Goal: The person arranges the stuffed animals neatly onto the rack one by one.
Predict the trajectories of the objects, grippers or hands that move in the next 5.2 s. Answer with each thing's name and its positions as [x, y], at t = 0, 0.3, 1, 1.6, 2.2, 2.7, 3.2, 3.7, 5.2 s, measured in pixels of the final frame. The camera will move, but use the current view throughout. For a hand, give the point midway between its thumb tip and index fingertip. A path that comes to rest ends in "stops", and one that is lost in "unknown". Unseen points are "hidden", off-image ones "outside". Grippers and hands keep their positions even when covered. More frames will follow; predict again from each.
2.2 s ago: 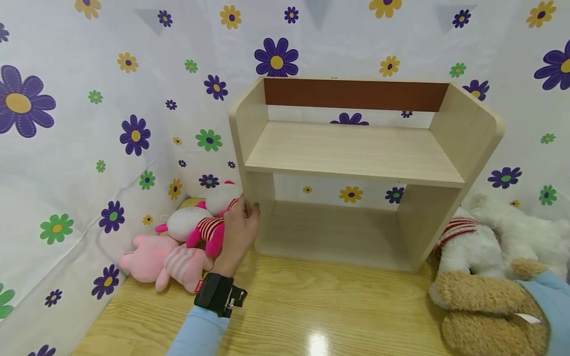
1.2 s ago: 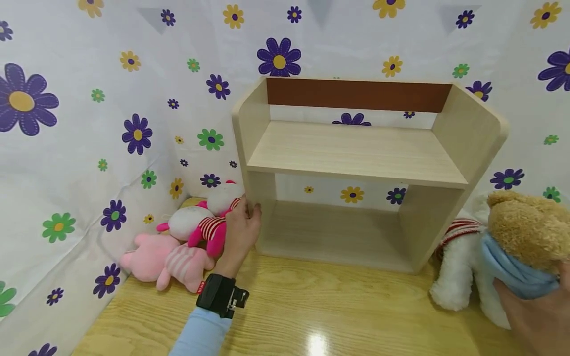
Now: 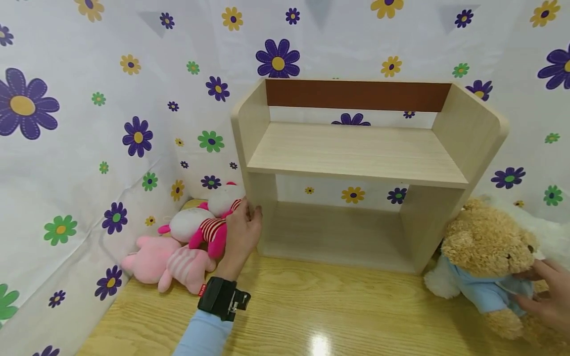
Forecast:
brown teddy bear in blue hoodie: [488, 267] [487, 268] [464, 285] [458, 284] [436, 283] [372, 245] [336, 228] [326, 218] [297, 211]
right hand: [483, 272] [485, 270] [463, 280] [453, 282] [435, 285] [371, 244] [342, 222] [328, 205] [295, 204]

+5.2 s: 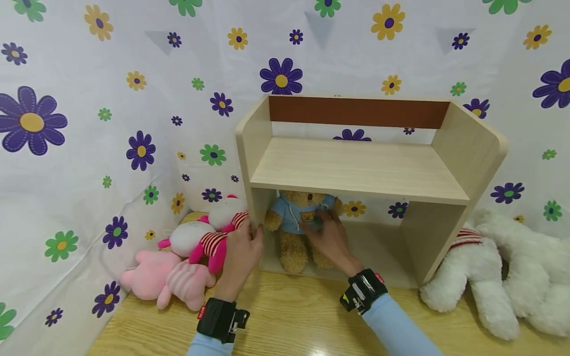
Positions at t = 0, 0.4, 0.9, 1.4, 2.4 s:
right hand: [297, 217] [295, 227] [287, 229] [287, 230] [369, 262]

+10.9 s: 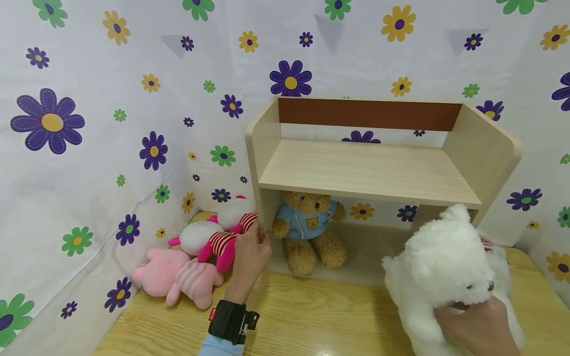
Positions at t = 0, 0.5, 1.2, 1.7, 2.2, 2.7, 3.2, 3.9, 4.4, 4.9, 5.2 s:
plain white teddy bear: [442, 292] [398, 268] [381, 240] [367, 230] [359, 228] [352, 229] [349, 230] [351, 231] stops
right hand: [423, 289] [384, 271] [372, 222] [360, 214] [349, 217] [337, 221] [339, 224] [354, 234] [376, 262] [406, 273] [435, 276]

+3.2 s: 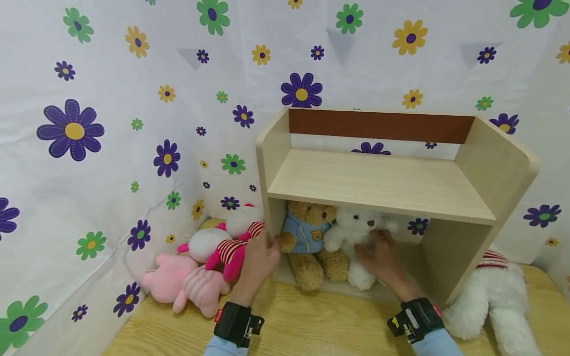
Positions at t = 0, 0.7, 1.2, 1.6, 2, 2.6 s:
right hand: [347, 235] [363, 245] [386, 274] [417, 287] [448, 291] [440, 308]

